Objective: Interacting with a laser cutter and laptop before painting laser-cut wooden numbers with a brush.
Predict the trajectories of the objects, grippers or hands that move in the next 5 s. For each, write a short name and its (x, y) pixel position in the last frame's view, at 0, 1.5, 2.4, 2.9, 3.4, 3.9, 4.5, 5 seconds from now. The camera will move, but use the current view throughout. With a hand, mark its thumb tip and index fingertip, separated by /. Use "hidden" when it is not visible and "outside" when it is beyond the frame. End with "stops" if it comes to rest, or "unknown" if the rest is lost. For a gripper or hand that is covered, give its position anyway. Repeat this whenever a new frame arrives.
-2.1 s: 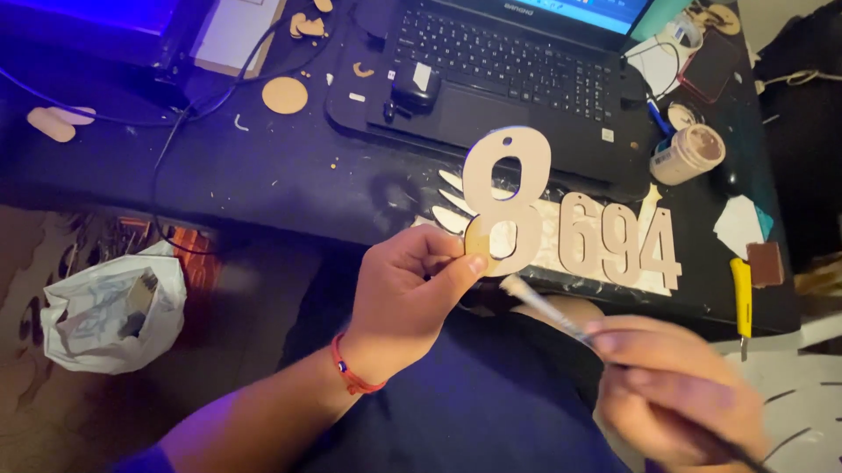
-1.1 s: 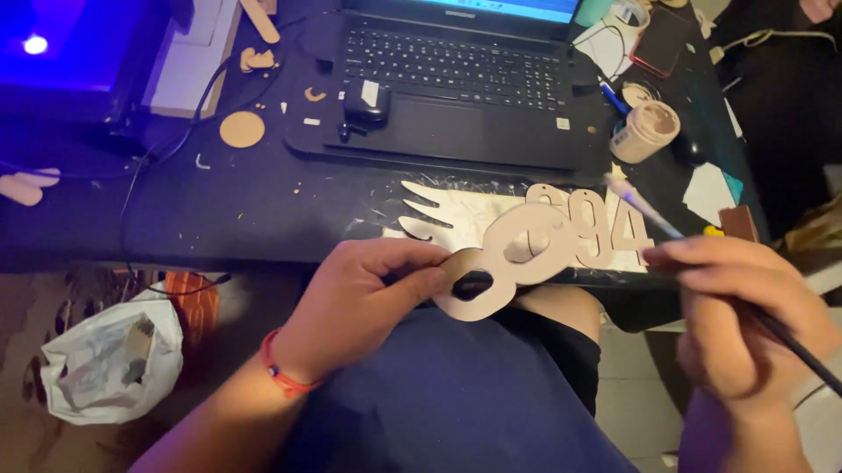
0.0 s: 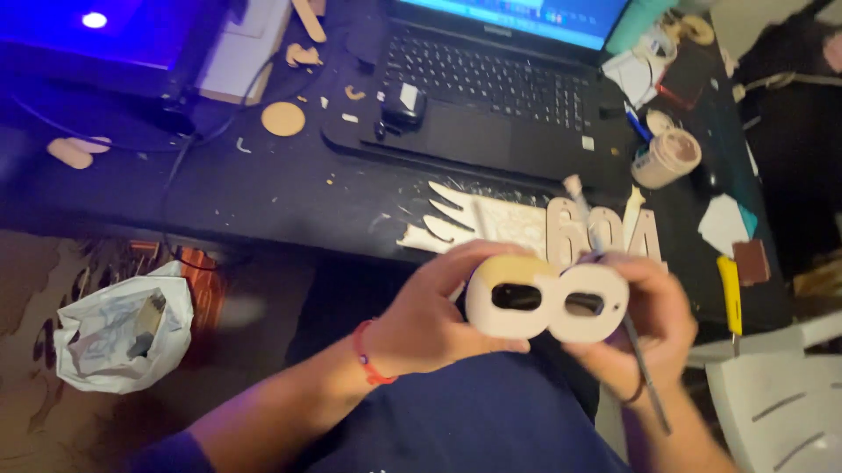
wooden number 8: (550, 301) (478, 325) (478, 320) (476, 322) (473, 335) (470, 331) (470, 331) (475, 344)
black-handled paintbrush: (621, 310) (737, 343) (655, 308) (664, 319) (643, 344) (587, 416) (662, 406) (668, 378)
left hand: (524, 349)/(523, 261) (449, 337)/(497, 320) (449, 333)/(503, 286) (448, 333)/(497, 296) (443, 346)/(497, 315) (443, 345)/(487, 308) (438, 336)/(493, 320) (445, 354)/(500, 343)
right hand: (571, 339)/(615, 268) (770, 370)/(733, 326) (651, 305)/(661, 302) (662, 328)/(667, 324) (622, 364)/(617, 340) (575, 435)/(563, 423) (654, 432)/(659, 422) (659, 409)/(633, 383)

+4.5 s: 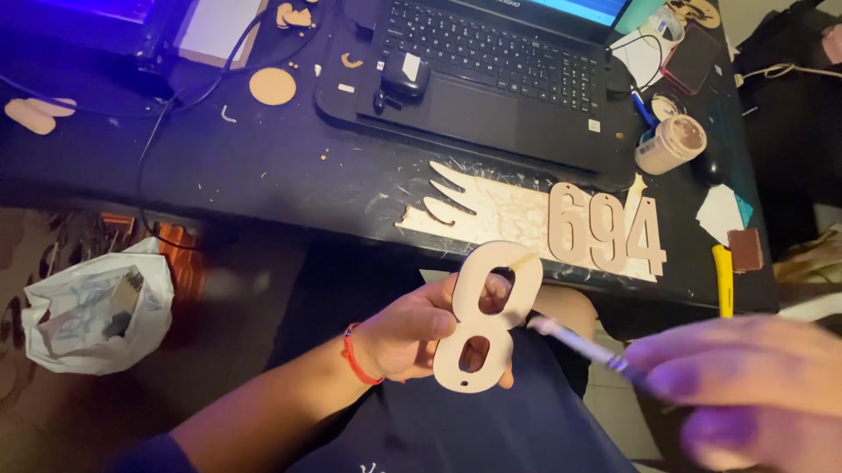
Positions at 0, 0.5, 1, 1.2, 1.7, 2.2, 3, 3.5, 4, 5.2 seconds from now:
wooden number 8: (484, 322) (490, 335) (487, 331) (496, 339) (500, 339) (508, 318) (502, 314) (503, 317) (503, 318) (495, 319)
black-handled paintbrush: (691, 405) (704, 378) (740, 394) (713, 345) (703, 366) (704, 401) (649, 367) (667, 329) (732, 293) (720, 349)
left hand: (453, 328)/(507, 310) (460, 347)/(514, 334) (456, 346)/(504, 335) (465, 344)/(527, 319) (472, 344)/(537, 318) (477, 331)/(520, 301) (475, 320)/(519, 287) (475, 324)/(517, 299) (475, 331)/(517, 310) (472, 325)/(514, 309)
right hand: (681, 431)/(687, 421) (694, 411)/(665, 382) (720, 433)/(736, 420) (694, 357)/(659, 338) (696, 389)/(641, 357) (684, 424)/(708, 401) (631, 381)/(600, 353) (622, 336)/(611, 323) (694, 293)/(703, 283) (685, 352)/(669, 338)

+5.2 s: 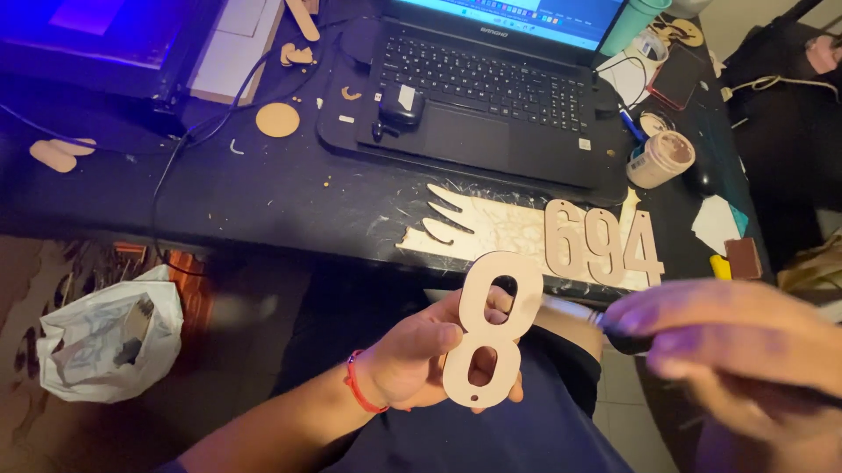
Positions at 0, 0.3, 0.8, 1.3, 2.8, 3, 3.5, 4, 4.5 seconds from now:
wooden number 8: (492, 334) (491, 333) (496, 337) (493, 338) (504, 338) (499, 328) (507, 305) (505, 305) (499, 302)
black-handled paintbrush: (704, 355) (688, 399) (674, 396) (706, 355) (716, 263) (740, 258) (643, 424) (611, 402) (577, 458)
left hand: (470, 340)/(511, 324) (456, 339)/(512, 321) (467, 344)/(506, 331) (467, 345)/(506, 331) (475, 336)/(519, 327) (465, 323)/(513, 320) (470, 311)/(513, 296) (467, 310)/(515, 298) (463, 304)/(507, 294)
right hand: (672, 359)/(656, 346) (681, 400)/(661, 401) (663, 397)/(633, 386) (701, 357)/(680, 353) (686, 271)/(706, 261) (720, 277)/(724, 276) (640, 441)/(641, 425) (580, 413)/(562, 390) (549, 470)/(544, 446)

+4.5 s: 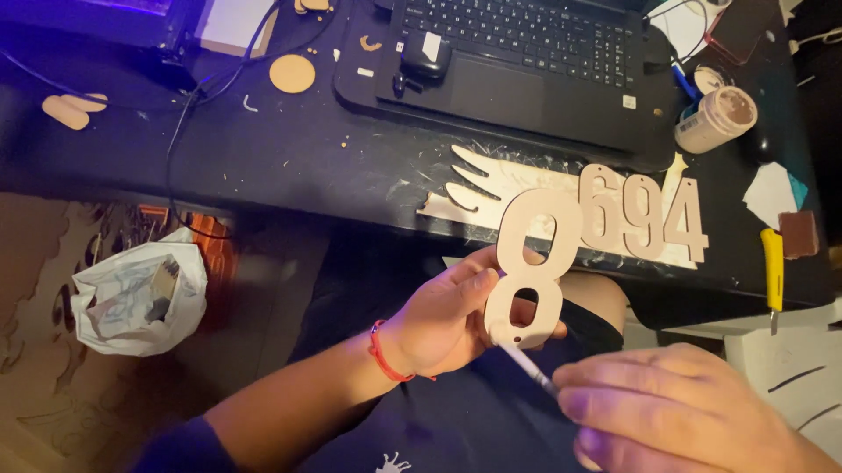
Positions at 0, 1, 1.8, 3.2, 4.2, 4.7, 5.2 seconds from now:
wooden number 8: (530, 275) (527, 271) (531, 281) (544, 296) (538, 288) (537, 291) (543, 302)
black-handled paintbrush: (612, 444) (649, 440) (704, 391) (690, 367) (728, 333) (736, 327) (736, 316)
left hand: (491, 276)/(538, 267) (488, 276)/(535, 261) (499, 284)/(539, 270) (504, 298)/(553, 287) (502, 293)/(544, 275) (496, 289)/(549, 280) (501, 298)/(558, 294)
right hand: (579, 453)/(576, 429) outside/(626, 447) (688, 419)/(670, 380) (671, 365)/(661, 345) (741, 325)/(754, 336) (762, 322)/(748, 335) (761, 320)/(754, 299)

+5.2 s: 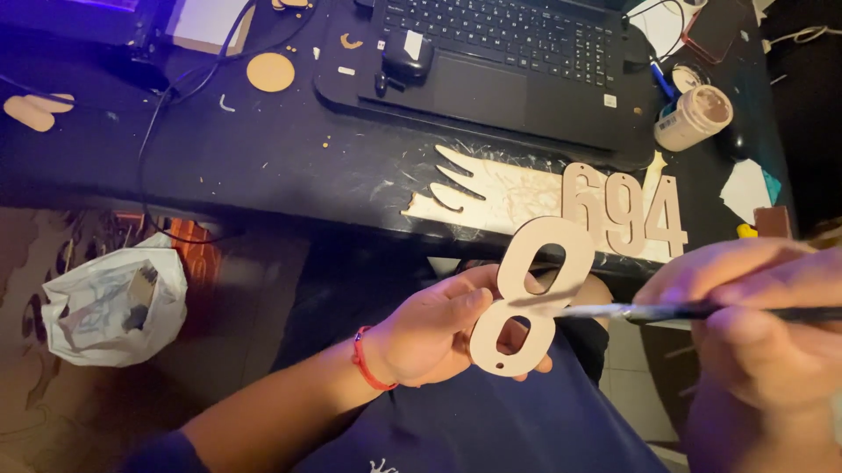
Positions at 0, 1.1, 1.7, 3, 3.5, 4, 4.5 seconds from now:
wooden number 8: (526, 302) (488, 266) (519, 188) (533, 197) stops
black-handled paintbrush: (710, 313) (778, 360) (729, 368) (712, 253) (778, 273) outside outside
wooden number 4: (666, 217) (666, 217) (666, 217) (674, 221) (735, 227) outside outside
left hand: (484, 300)/(540, 294) (478, 265)/(492, 269) (577, 182)/(554, 168) (525, 308)/(522, 297) (505, 310)/(508, 298) (516, 338)/(514, 333) (609, 347)/(613, 334)
right hand: (735, 316)/(728, 296) (777, 353)/(758, 357) (751, 365)/(737, 366) (670, 267)/(710, 262) (723, 263)/(762, 286) outside outside

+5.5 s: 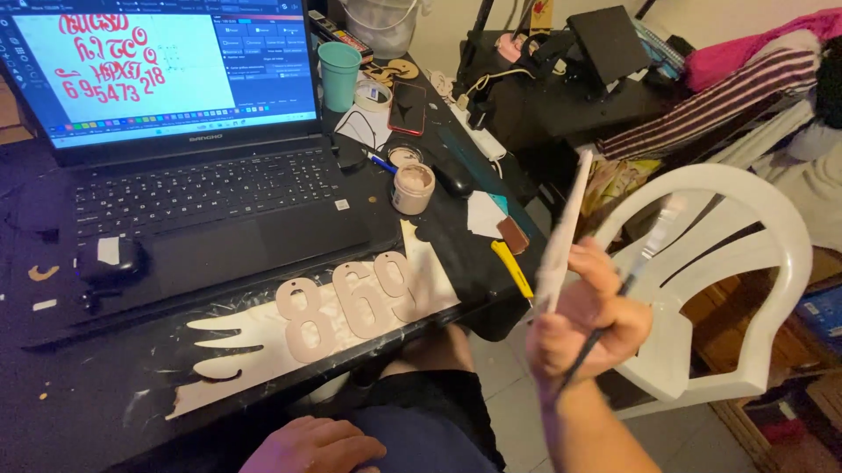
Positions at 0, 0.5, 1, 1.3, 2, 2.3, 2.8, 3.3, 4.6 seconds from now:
black-handled paintbrush: (621, 292) (669, 306) (678, 312) (585, 264) (441, 306) (440, 321) (526, 285) (545, 301) (574, 312)
wooden number 4: (563, 236) (563, 253) (570, 249) (507, 232) (446, 269) stops
wooden number 9: (399, 286) (399, 286) (399, 286) (399, 286) (399, 286) (401, 290) (449, 261) (475, 247) (487, 258)
left hand: (381, 467)/(383, 455) (362, 472)/(369, 455) (312, 459)/(329, 464) (313, 466)/(322, 459) outside outside outside outside outside
right hand: (561, 314)/(585, 314) (570, 325)/(627, 333) (578, 331)/(631, 337) (523, 286)/(565, 292) (407, 335)/(432, 325) (419, 334)/(435, 338) (490, 270)/(517, 284) (509, 278)/(535, 295) (524, 304)/(546, 326)

